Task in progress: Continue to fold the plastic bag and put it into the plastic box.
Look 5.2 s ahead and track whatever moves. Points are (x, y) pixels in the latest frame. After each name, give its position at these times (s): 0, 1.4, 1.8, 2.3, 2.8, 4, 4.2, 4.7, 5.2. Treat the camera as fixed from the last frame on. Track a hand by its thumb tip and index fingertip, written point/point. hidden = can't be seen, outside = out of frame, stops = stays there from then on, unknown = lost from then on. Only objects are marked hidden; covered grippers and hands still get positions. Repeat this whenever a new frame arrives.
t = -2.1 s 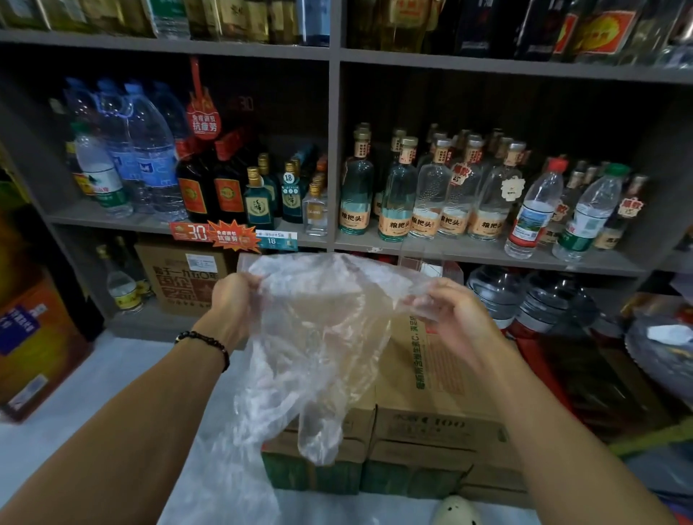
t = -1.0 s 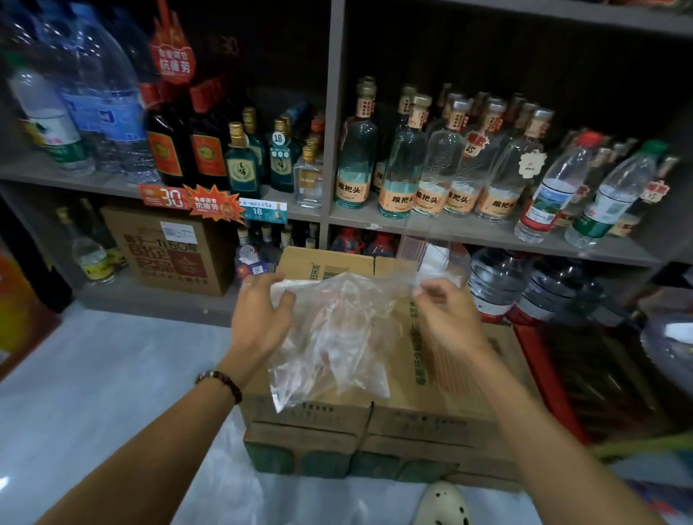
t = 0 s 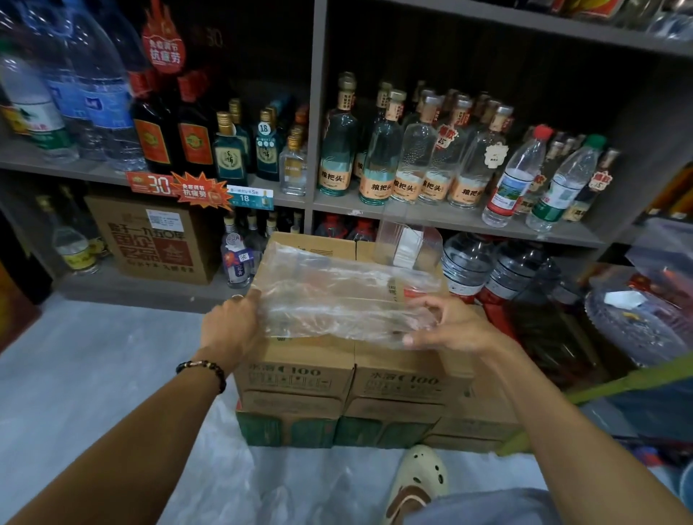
clear plastic bag: (341, 298) (335, 314) (343, 323) (340, 328) (331, 322) (336, 325) (352, 325) (357, 322) (360, 318)
left hand: (248, 314)/(253, 295) (280, 368)/(299, 337) (306, 365)/(316, 336) (280, 405)/(291, 332) (282, 401)/(285, 341) (323, 341)/(311, 298) (323, 340)/(312, 296) (326, 339)/(320, 319) (297, 331)/(306, 335)
right hand: (401, 345)/(401, 307) (356, 316)/(365, 295) (346, 373)/(346, 367) (375, 324)/(375, 333) (346, 305)/(353, 308) (337, 329)/(348, 295) (383, 316)/(398, 291) (391, 355)/(378, 341) (382, 354)/(387, 334)

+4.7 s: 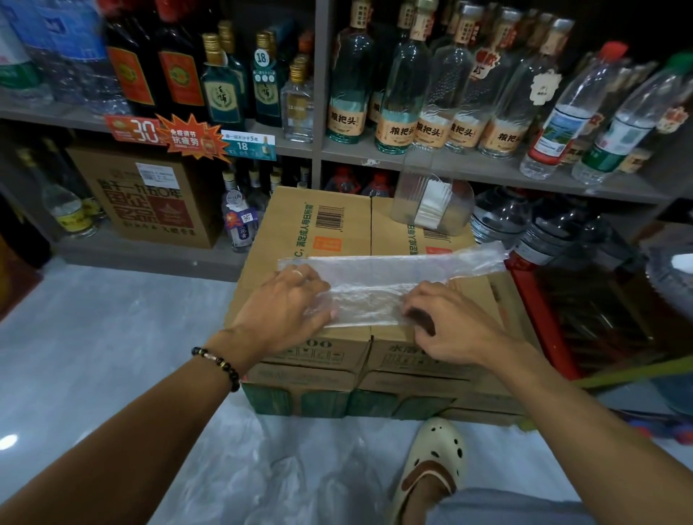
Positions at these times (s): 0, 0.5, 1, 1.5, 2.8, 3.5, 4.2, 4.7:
clear plastic bag: (374, 288) (377, 283) (375, 288) (371, 287) (363, 289) (346, 287) (339, 285) (324, 300)
left hand: (338, 307)/(330, 284) (304, 297)/(315, 302) (283, 283)/(289, 270) (316, 303)/(306, 266) (313, 308)/(306, 268) (264, 317)/(251, 307) (316, 355)/(323, 293) (287, 341)/(275, 286)
right hand: (414, 326)/(398, 310) (403, 324)/(409, 302) (411, 280)/(419, 291) (412, 267)/(415, 288) (395, 297)/(400, 262) (337, 302)/(333, 308) (356, 285)/(350, 299) (347, 284)/(358, 301)

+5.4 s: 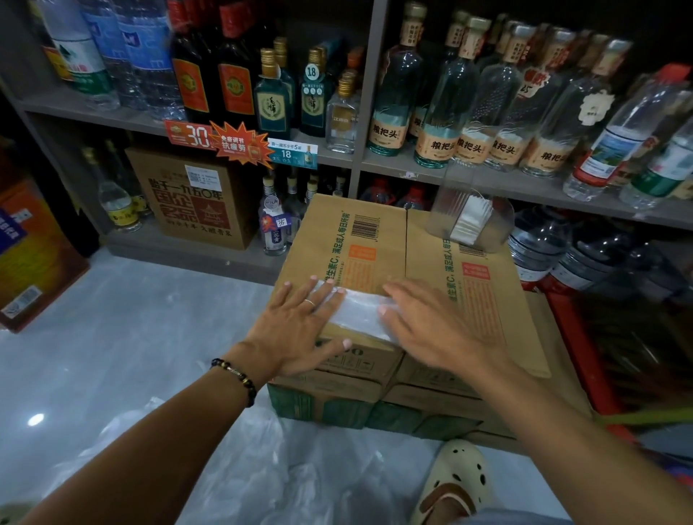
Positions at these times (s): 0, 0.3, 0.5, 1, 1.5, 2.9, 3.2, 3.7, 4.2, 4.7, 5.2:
clear plastic bag: (363, 312) (377, 318) (351, 307) (379, 320) (369, 320) (342, 314) (335, 324) (337, 314) (341, 312) (343, 315) (343, 327)
left hand: (350, 338)/(340, 283) (378, 325)/(358, 280) (430, 348)/(415, 300) (379, 337)/(371, 287) (352, 330)/(344, 279) (340, 360)/(334, 311) (324, 367)/(328, 316) (310, 351)/(330, 327) (326, 317)/(327, 310) (323, 321)/(330, 306) (330, 338)/(330, 311)
right hand: (380, 306)/(383, 280) (385, 358)/(409, 299) (387, 363)/(407, 297) (394, 363)/(410, 296) (402, 359)/(400, 303) (349, 297)/(344, 285) (330, 331)/(330, 286) (343, 335)/(345, 293) (339, 321)/(342, 307) (343, 302)/(343, 303) (332, 350)/(343, 294)

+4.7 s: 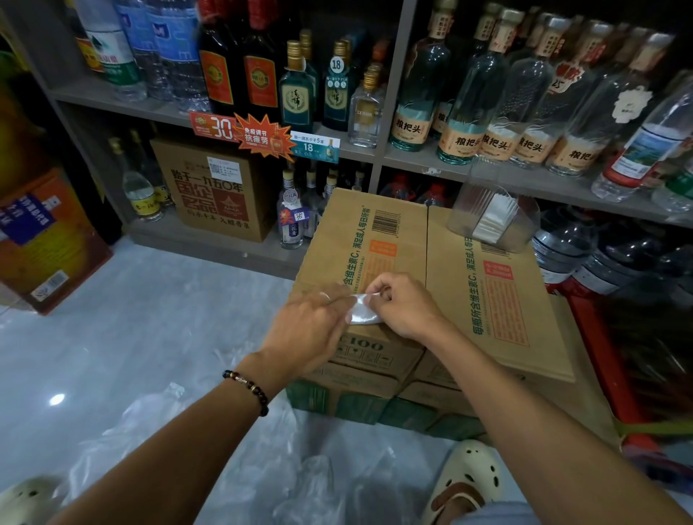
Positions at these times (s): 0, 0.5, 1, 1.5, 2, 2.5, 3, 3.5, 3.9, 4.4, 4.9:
clear plastic bag: (363, 310) (363, 322) (353, 311) (328, 330) (366, 303) (530, 247) (557, 211) (531, 186) (534, 177) (537, 192) (518, 228)
clear ribbed plastic box: (494, 217) (494, 217) (494, 217) (494, 217) (494, 217) (494, 217) (494, 216) (505, 201) (512, 180) (503, 189) (512, 213)
left hand: (344, 314)/(350, 299) (350, 331)/(349, 305) (326, 347)/(336, 307) (317, 317)/(314, 350) (350, 295)/(356, 307) (477, 235)/(470, 203) (492, 217)/(485, 202) (484, 199)/(484, 178) (506, 185)/(507, 149) (505, 199)/(512, 162) (515, 210)/(522, 185)
right hand: (364, 297)/(364, 297) (351, 344)/(363, 289) (359, 349)/(363, 288) (340, 377)/(337, 303) (376, 303)/(372, 306) (537, 252)/(532, 257) (569, 216)/(563, 218) (550, 182)/(550, 184) (561, 169)/(575, 155) (542, 229)/(515, 233) (514, 264)/(509, 265)

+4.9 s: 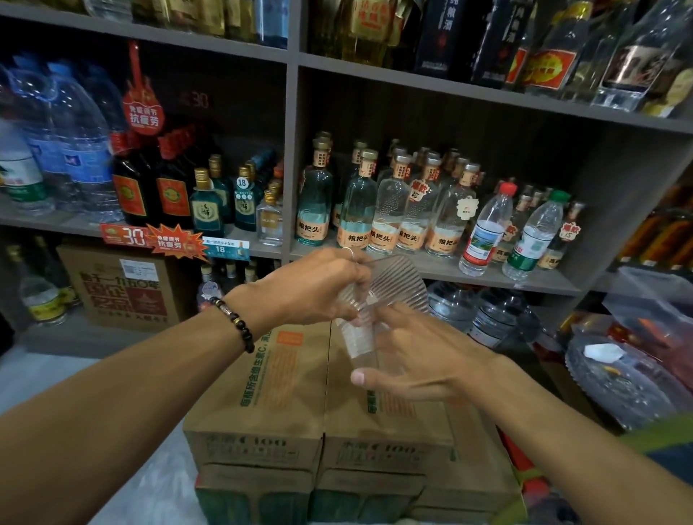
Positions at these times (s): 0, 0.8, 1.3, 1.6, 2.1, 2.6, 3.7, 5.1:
small clear plastic bag: hidden hidden hidden hidden hidden hidden outside (271, 421)
left hand: (362, 316)/(360, 299) (370, 294)/(358, 283) (322, 340)/(316, 334) (244, 475)/(226, 474) outside outside outside (289, 352)/(273, 321)
right hand: (350, 369)/(373, 355) (377, 322)/(383, 303) (347, 342)/(355, 321) (270, 412)/(280, 385) outside outside (211, 489)/(173, 458) (295, 359)/(303, 337)

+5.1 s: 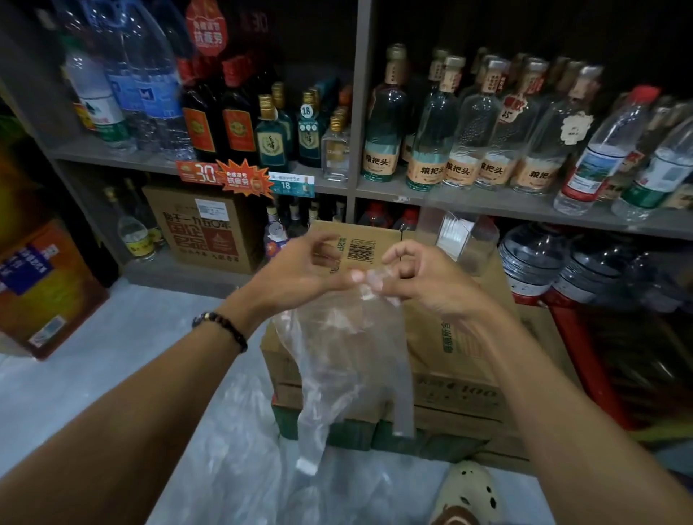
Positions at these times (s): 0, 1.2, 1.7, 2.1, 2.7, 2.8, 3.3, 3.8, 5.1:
small clear plastic bag: (346, 346) (375, 296) (376, 287) (366, 300) (360, 308) (360, 307) (352, 314) (338, 318) (360, 318)
left hand: (365, 278)/(346, 248) (354, 316)/(341, 283) (325, 312)/(332, 290) (360, 360)/(350, 318) (338, 352)/(341, 346) (345, 345)/(349, 342) (311, 399)/(310, 330) (298, 400)/(307, 343) (315, 332)/(318, 304)
right hand: (371, 287)/(379, 265) (405, 310)/(414, 273) (463, 291)/(450, 288) (386, 339)/(389, 284) (390, 359)/(393, 303) (381, 361)/(377, 311) (381, 313)/(376, 320) (347, 296)/(344, 303) (397, 302)/(403, 274)

